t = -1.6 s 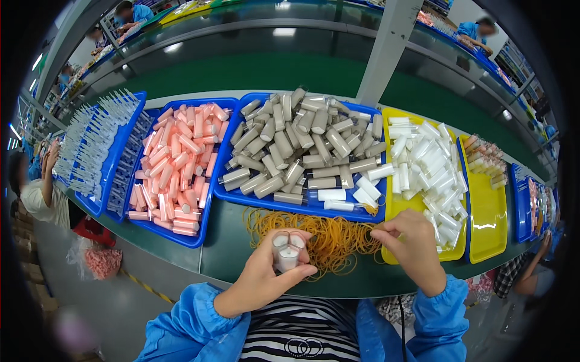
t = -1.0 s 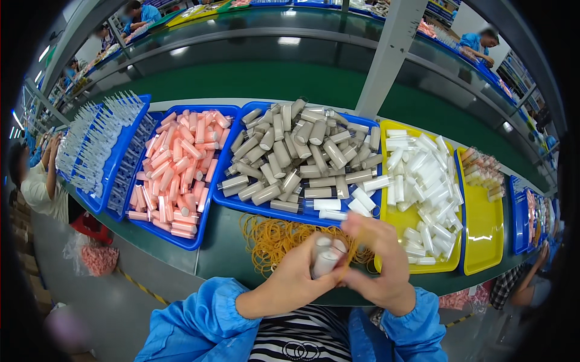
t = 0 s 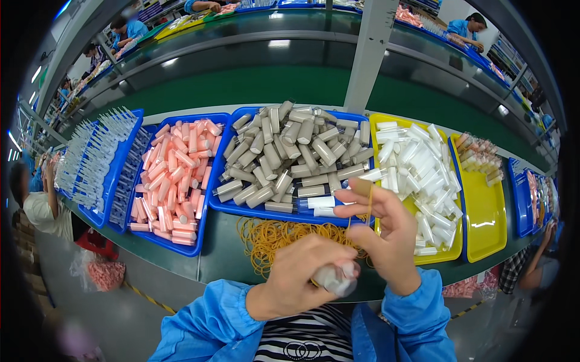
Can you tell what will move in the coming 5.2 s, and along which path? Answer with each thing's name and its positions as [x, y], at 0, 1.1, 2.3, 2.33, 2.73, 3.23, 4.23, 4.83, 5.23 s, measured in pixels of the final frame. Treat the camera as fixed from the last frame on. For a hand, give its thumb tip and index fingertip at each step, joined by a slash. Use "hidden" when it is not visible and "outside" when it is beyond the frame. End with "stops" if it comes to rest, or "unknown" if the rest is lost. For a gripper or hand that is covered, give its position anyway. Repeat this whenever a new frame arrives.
bundle of three tubes on a holder: [334, 278] [334, 255] [330, 260] [331, 260] [353, 258] [473, 182] hidden hidden hidden
yellow rubber band: [368, 210] [335, 253] [325, 262] [326, 263] [351, 257] [474, 182] hidden hidden hidden
left hand: [350, 276]/[348, 247] [328, 283]/[329, 241] [301, 260]/[305, 237] [302, 261]/[306, 238] [332, 280]/[332, 245] [308, 273]/[310, 246] [179, 218]/[179, 206] [111, 200]/[109, 196] [106, 197]/[102, 192]
right hand: [350, 242]/[360, 182] [333, 278]/[340, 231] [365, 277]/[368, 246] [365, 277]/[368, 247] [367, 274]/[375, 234] [480, 197]/[496, 179] [439, 216]/[440, 201] [417, 210]/[425, 196] [418, 214]/[427, 202]

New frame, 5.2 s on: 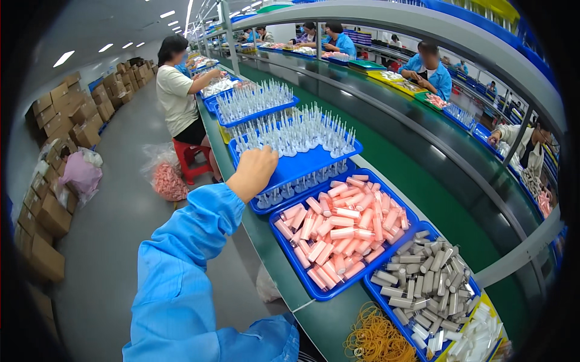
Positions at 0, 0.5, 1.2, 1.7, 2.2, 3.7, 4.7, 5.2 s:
clear three-pronged holder: hidden hidden [391, 334] outside outside [401, 356] outside outside
white tube: hidden hidden [418, 349] [428, 360] outside hidden outside outside
grey tube: hidden hidden hidden hidden hidden [417, 356] [429, 361] outside
left hand: [267, 168]/[268, 161] [258, 164]/[260, 160] [375, 342]/[388, 334] outside outside outside outside outside
right hand: outside outside [418, 360]/[442, 335] [438, 359]/[443, 345] outside/[438, 350] outside/[429, 359] [448, 348]/[438, 342] [434, 361]/[430, 351]

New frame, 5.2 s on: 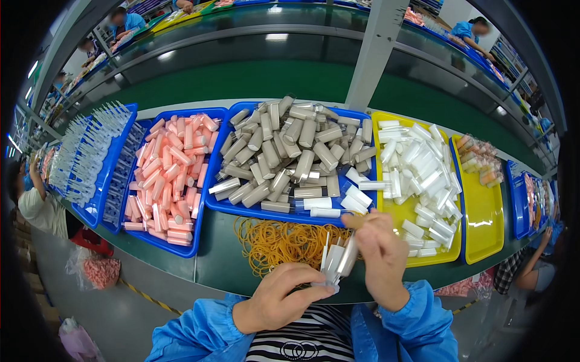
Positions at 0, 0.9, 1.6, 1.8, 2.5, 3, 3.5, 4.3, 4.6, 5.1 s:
clear three-pronged holder: [329, 280] [293, 262] [278, 258] [277, 258] [277, 259] [275, 257] [250, 258] [239, 257] [246, 259] [297, 281]
white tube: [333, 261] [286, 244] [268, 240] [267, 240] [267, 241] [262, 239] [234, 245] [225, 243] [233, 242] [291, 262]
grey tube: [348, 256] [297, 242] [280, 238] [279, 239] [279, 239] [276, 238] [246, 240] [236, 238] [246, 239] [310, 267]
pink tube: hidden hidden hidden hidden hidden hidden hidden [196, 155] [237, 171] [331, 212]
white tube: [353, 205] [354, 197] [418, 211] hidden hidden hidden hidden hidden hidden hidden
left hand: [315, 295]/[332, 286] [291, 271]/[286, 262] [278, 266]/[273, 257] [277, 266]/[272, 257] [277, 266]/[273, 258] [277, 264]/[274, 256] [254, 265]/[248, 256] [245, 267]/[236, 254] [251, 269]/[245, 257] [286, 296]/[304, 288]
right hand: [363, 230]/[350, 219] [352, 203]/[353, 179] [411, 211]/[410, 201] [381, 218]/[381, 211] [417, 177]/[418, 169] [338, 214]/[334, 205] [244, 193]/[224, 178] [186, 151]/[192, 142] [241, 157]/[240, 145] [333, 186]/[328, 199]

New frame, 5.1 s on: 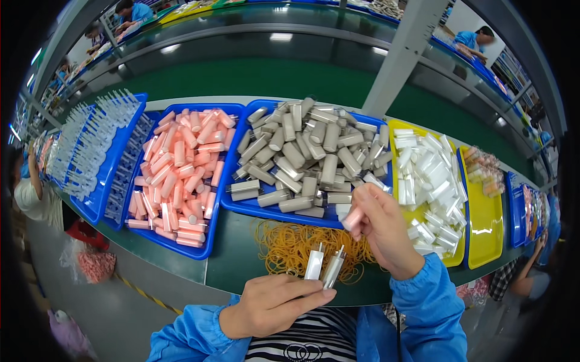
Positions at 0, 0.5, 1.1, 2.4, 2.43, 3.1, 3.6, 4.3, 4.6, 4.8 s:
clear three-pronged holder: [319, 284] [333, 285] [330, 290] [330, 305] [329, 306] [283, 273] [299, 281] [326, 265] [318, 266] [282, 229]
white tube: [314, 266] [327, 267] [325, 271] [322, 283] [322, 284] [277, 267] [301, 276] [330, 256] [329, 260] [279, 217]
grey tube: [333, 271] [344, 272] [339, 280] hidden hidden [273, 255] [293, 263] [320, 243] [324, 246] hidden
pink tube: [354, 216] [362, 238] [350, 261] [335, 286] [336, 287] [287, 256] [310, 263] [341, 238] [343, 241] [291, 206]
yellow rubber band: hidden hidden hidden hidden hidden hidden [352, 250] [364, 242] [361, 242] [354, 240]
left hand: [306, 300]/[328, 291] [317, 301]/[342, 292] [318, 305]/[342, 295] [325, 277]/[339, 286] [325, 279]/[338, 288] [303, 271]/[297, 263] [320, 287]/[313, 262] [352, 267]/[343, 243] [339, 268]/[332, 239] [309, 227]/[306, 218]
right hand: [358, 191]/[351, 204] [357, 202]/[355, 224] [345, 223]/[350, 236] [324, 300]/[329, 260] [325, 300]/[328, 260] [366, 262]/[373, 253] [358, 254]/[365, 249] [358, 256]/[364, 222] [363, 257]/[370, 226] [434, 234]/[405, 251]

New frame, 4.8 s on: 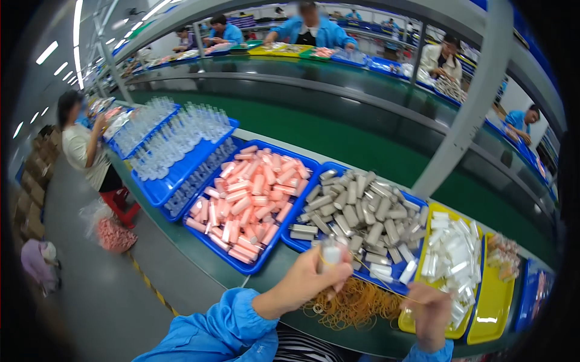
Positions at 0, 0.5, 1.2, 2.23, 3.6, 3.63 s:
clear three-pronged holder: [330, 266] hidden hidden [371, 294] [374, 318] [369, 321]
white tube: [331, 256] [389, 333] [391, 312] [388, 300] hidden hidden
grey tube: hidden hidden hidden [387, 290] [367, 303] [363, 302]
pink tube: [343, 251] hidden hidden hidden [379, 304] [375, 305]
yellow rubber band: [381, 288] [436, 266] [392, 310] [393, 293] [373, 306] [369, 306]
left hand: [352, 269]/[350, 263] [381, 334]/[404, 308] [380, 314]/[389, 262] [371, 310]/[376, 271] [373, 335]/[382, 290] [366, 332]/[373, 285]
right hand: [442, 295]/[417, 307] [436, 266]/[441, 239] [377, 317]/[389, 297] [401, 303]/[414, 275] [372, 340]/[392, 289] [367, 338]/[385, 286]

